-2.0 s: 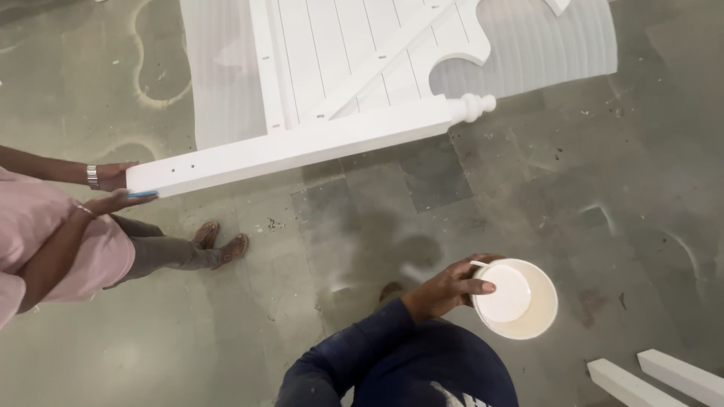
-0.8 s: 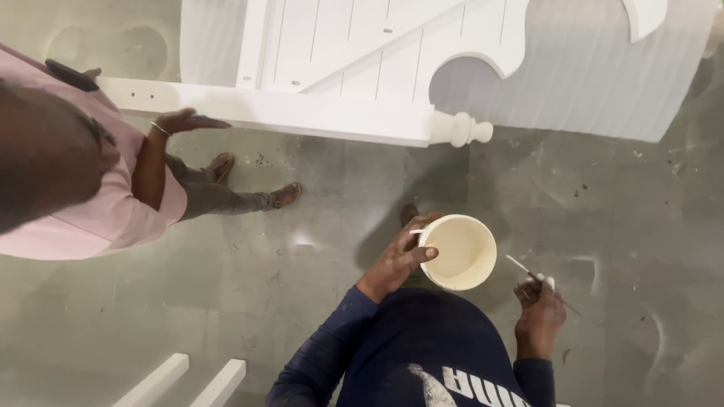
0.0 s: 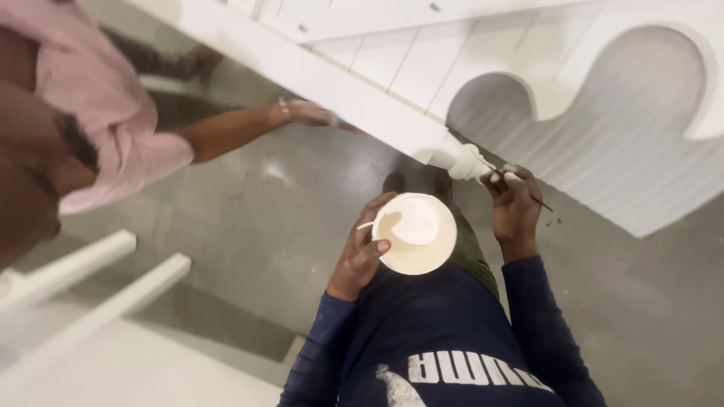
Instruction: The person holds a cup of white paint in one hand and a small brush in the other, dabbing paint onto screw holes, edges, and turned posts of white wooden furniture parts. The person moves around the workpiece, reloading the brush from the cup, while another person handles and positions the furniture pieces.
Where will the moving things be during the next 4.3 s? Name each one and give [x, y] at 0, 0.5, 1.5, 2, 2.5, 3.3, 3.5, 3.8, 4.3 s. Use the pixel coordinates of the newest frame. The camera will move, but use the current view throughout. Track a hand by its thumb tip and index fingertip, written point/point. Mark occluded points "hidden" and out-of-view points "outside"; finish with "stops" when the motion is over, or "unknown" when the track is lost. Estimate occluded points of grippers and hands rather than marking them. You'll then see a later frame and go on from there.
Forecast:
white paint cup: [414, 233] [425, 257] [421, 257] [421, 251] [422, 245] [418, 241] stops
thin red-handled paintbrush: [512, 181] [503, 162] [482, 153] [479, 149] stops
left hand: [390, 248]/[395, 197] [408, 279]/[390, 229] [405, 283]/[382, 235] [406, 277]/[384, 229] [405, 270]/[384, 223] [401, 265]/[382, 218] stops
right hand: [510, 176]/[509, 170] [480, 154]/[486, 150] [465, 148]/[475, 143] [462, 145]/[472, 141] [463, 144]/[473, 141] [464, 139]/[475, 140] stops

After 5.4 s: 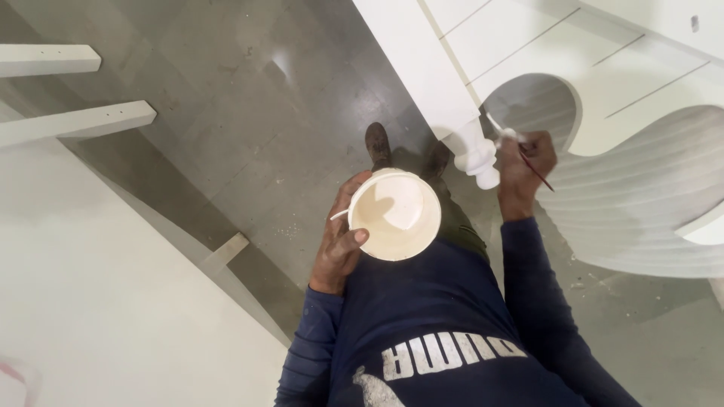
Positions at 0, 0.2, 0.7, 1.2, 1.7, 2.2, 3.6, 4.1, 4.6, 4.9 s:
white paint cup: [395, 215] [400, 212] [411, 206] [406, 205] [403, 204] [404, 200] [412, 193] [406, 197] [402, 198] [399, 198]
thin red-handled paintbrush: [519, 150] [550, 173] [457, 230] [446, 225] [448, 243] [456, 229] [513, 211] [528, 154] [518, 150] [517, 149]
left hand: [367, 236]/[369, 174] [371, 231]/[372, 172] [389, 226]/[383, 167] [388, 226]/[380, 166] [382, 225]/[376, 164] [378, 219]/[378, 164] [382, 208]/[388, 152] [377, 212]/[380, 158] [373, 213]/[376, 162] [370, 215]/[374, 164]
right hand: [508, 136]/[518, 144] [530, 155]/[541, 161] [444, 229]/[446, 215] [432, 222]/[432, 209] [439, 240]/[439, 232] [456, 236]/[458, 230] [506, 218]/[499, 209] [522, 149]/[522, 146] [507, 145]/[512, 140] [504, 144]/[511, 138]

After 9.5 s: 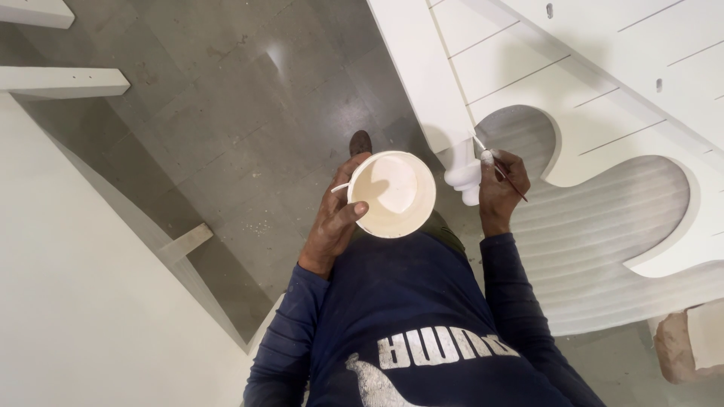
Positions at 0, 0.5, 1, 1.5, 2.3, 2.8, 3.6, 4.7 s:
thin red-handled paintbrush: [500, 168] [500, 168] [502, 172] [500, 170] [502, 172] [521, 176] [511, 170] [504, 169]
right hand: [487, 155]/[494, 154] [486, 155]/[493, 154] [489, 159]/[496, 158] [488, 159]/[495, 158] [491, 161]/[497, 159] [512, 167]/[518, 165] [502, 161]/[508, 158] [494, 162]/[500, 159]

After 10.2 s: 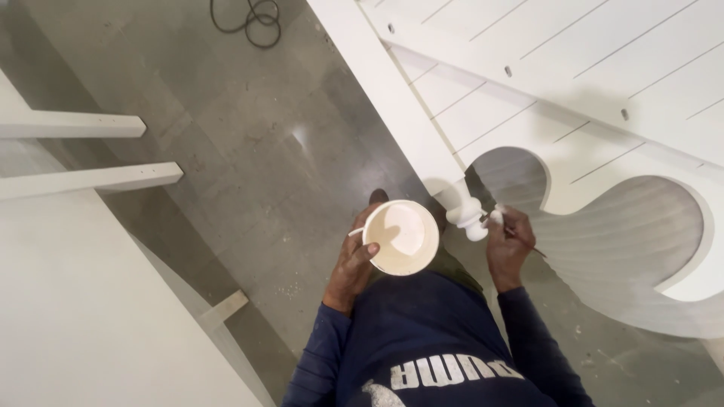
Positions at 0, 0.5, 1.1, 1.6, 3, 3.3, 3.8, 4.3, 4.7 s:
white paint cup: [400, 237] [443, 240] [479, 240] [459, 225] [294, 103] [295, 104] [288, 104] [312, 103] [368, 127]
thin red-handled paintbrush: [511, 232] [552, 233] [570, 247] [561, 219] [403, 116] [416, 122] [408, 118] [436, 134] [479, 163]
left hand: [377, 248]/[382, 206] [420, 247]/[423, 207] [457, 244]/[457, 204] [438, 233]/[439, 193] [262, 109]/[289, 85] [264, 106]/[289, 82] [258, 107]/[283, 83] [282, 103]/[306, 79] [338, 127]/[361, 99]
right hand: [497, 214]/[501, 208] [541, 220]/[545, 213] [561, 234]/[566, 227] [550, 208]/[556, 200] [392, 107]/[397, 98] [403, 112]/[409, 104] [397, 110]/[400, 102] [422, 123]/[425, 116] [467, 149]/[472, 142]

